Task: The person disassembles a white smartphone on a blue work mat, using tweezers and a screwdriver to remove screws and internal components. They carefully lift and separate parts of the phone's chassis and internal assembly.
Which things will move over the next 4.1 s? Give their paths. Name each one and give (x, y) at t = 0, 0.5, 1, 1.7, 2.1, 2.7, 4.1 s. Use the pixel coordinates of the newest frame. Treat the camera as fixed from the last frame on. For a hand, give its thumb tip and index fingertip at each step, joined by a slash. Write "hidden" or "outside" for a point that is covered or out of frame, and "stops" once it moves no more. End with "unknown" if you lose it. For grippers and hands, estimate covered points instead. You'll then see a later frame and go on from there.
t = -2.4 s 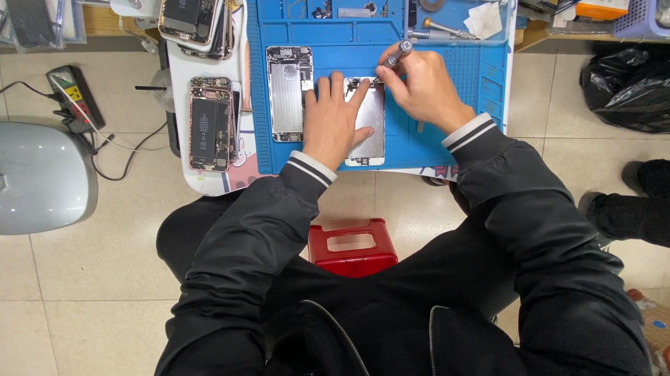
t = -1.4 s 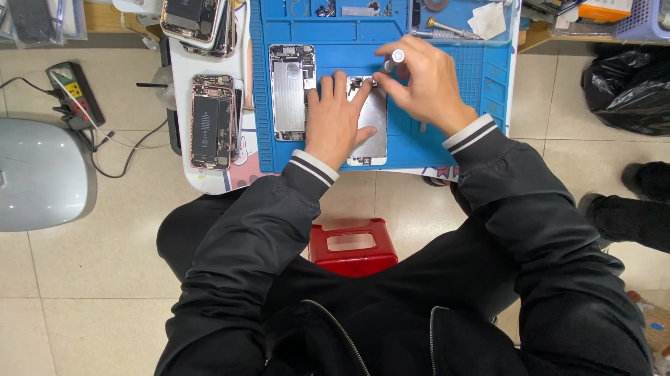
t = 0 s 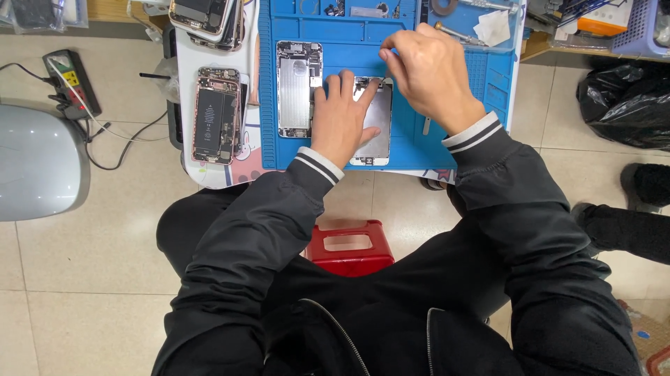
silver-blue precision screwdriver: (385, 56) (388, 64) (388, 60) (401, 67) (477, 14) (462, 20) (472, 25)
curved metal tweezers: (427, 124) (427, 124) (427, 124) (427, 124) (427, 124) (427, 124) (502, 94)
left hand: (379, 129)/(372, 81) (379, 129)/(372, 80) (379, 128)/(372, 81) (379, 129)/(372, 80) (378, 129)/(372, 79) (379, 129)/(371, 80) (377, 135)/(381, 104)
right hand: (385, 50)/(389, 52) (394, 50)/(387, 47) (385, 50)/(391, 49) (398, 54)/(399, 48) (494, 7)/(491, 8) (477, 28)/(477, 23) (452, 108)/(444, 116)

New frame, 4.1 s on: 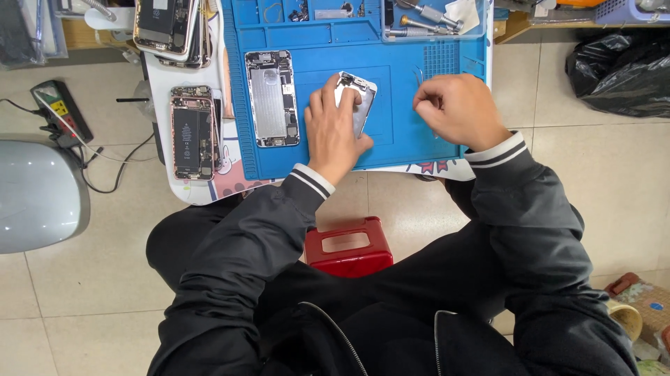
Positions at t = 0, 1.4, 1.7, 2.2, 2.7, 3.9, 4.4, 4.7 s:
white phone screen assembly: (349, 112) (362, 122) (356, 130) (365, 135) (355, 125) (343, 113) (345, 107) (346, 106)
curved metal tweezers: (425, 100) (443, 139) (422, 141) (409, 138) (445, 119) (556, 98) (553, 92) (539, 82)
left hand: (357, 136)/(356, 105) (376, 146)/(346, 121) (361, 126)/(341, 92) (376, 114)/(365, 117) (379, 104)/(367, 87) (334, 138)/(344, 101) (330, 129)/(341, 101) (329, 128)/(336, 101)
right hand: (427, 102)/(420, 111) (388, 116)/(418, 104) (379, 125)/(407, 116) (413, 85)/(406, 83) (423, 96)/(420, 88) (492, 51)/(498, 48) (496, 64)/(499, 67) (493, 59)/(498, 61)

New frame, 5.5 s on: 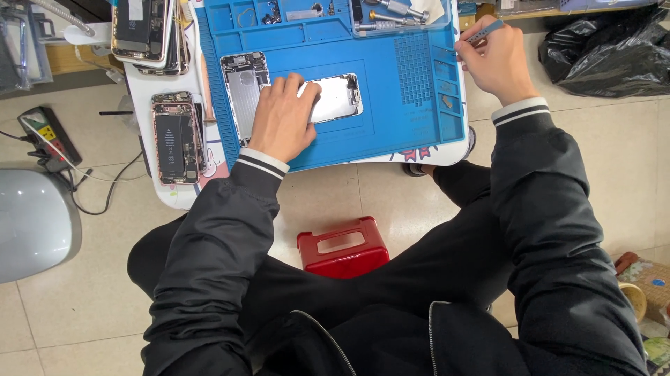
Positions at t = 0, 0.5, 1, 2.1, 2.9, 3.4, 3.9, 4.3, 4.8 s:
white phone screen assembly: (320, 100) (319, 95) (319, 81) (319, 83) (314, 87) stops
curved metal tweezers: (474, 39) (475, 40) (474, 39) (480, 32) (433, 54) (388, 81) (401, 89) (397, 108) (397, 108)
left hand: (305, 119)/(313, 95) (303, 110)/(314, 97) (300, 95)/(309, 90) (331, 110)/(343, 85) (346, 96)/(345, 91) (336, 102)/(337, 103) (342, 104)/(341, 101) stops
right hand: (458, 42)/(464, 44) (458, 42)/(463, 45) (457, 43)/(463, 45) (461, 32)/(455, 52) (404, 56)/(408, 64) (359, 86)/(364, 93) (368, 94)/(373, 86) (365, 107)/(367, 108) (365, 109)/(365, 109)

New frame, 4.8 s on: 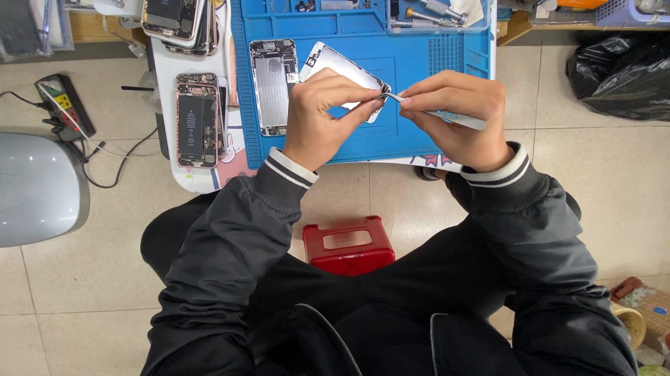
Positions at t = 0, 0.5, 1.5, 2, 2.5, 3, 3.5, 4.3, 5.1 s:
curved metal tweezers: (435, 112) (438, 110) (437, 106) (418, 99) (413, 102) (413, 103) (413, 103) (413, 102) (429, 91)
left hand: (380, 98)/(380, 96) (381, 99)/(380, 98) (388, 103)/(388, 99) (359, 136)/(366, 102) (363, 137)/(372, 101) stops
right hand: (401, 109)/(403, 109) (403, 107)/(406, 110) (406, 110)/(408, 105) (398, 103)/(396, 100) (395, 104)/(393, 102) (394, 106)/(392, 103) (394, 107)/(392, 104) (394, 106)/(393, 102) (410, 92)/(412, 92)

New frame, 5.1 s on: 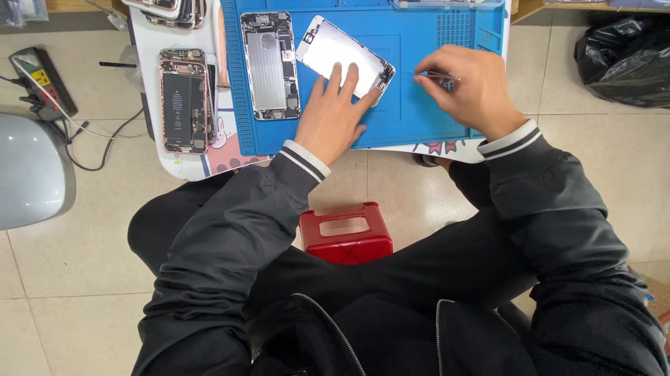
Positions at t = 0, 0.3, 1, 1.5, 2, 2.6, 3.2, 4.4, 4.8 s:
silver-blue precision screwdriver: hidden hidden hidden outside (467, 12) (427, 72) (410, 82) (391, 78) (386, 80)
curved metal tweezers: (437, 75) (430, 85) stops
left hand: (364, 127)/(376, 87) (365, 126)/(376, 87) (364, 118)/(374, 88) (352, 105)/(377, 86) (351, 99)/(377, 80) (355, 98)/(376, 85) (358, 98)/(377, 84) (356, 103)/(375, 86) (352, 107)/(376, 85)
right hand: (416, 76)/(419, 76) (429, 69)/(422, 72) unknown

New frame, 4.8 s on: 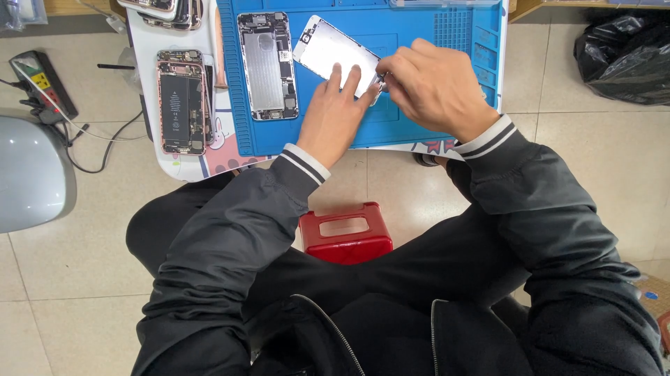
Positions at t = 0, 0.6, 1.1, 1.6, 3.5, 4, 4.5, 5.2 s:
white phone screen assembly: (342, 61) (342, 61) (342, 61) (342, 61) (342, 61) (342, 61) (345, 61) (352, 74)
silver-blue precision screwdriver: (384, 77) (379, 79) (383, 79) (381, 81) hidden outside outside outside
left hand: (351, 105)/(374, 83) (361, 115)/(371, 82) (361, 115)/(371, 82) (361, 116)/(371, 81) (353, 118)/(381, 87) (358, 118)/(372, 84) (339, 93)/(323, 36) (349, 83)/(321, 13)
right hand: (386, 76)/(386, 69) (382, 76)/(386, 73) (391, 77)/(386, 71) (388, 73)/(386, 72) outside outside (356, 100)/(383, 57) (369, 68)/(371, 66)

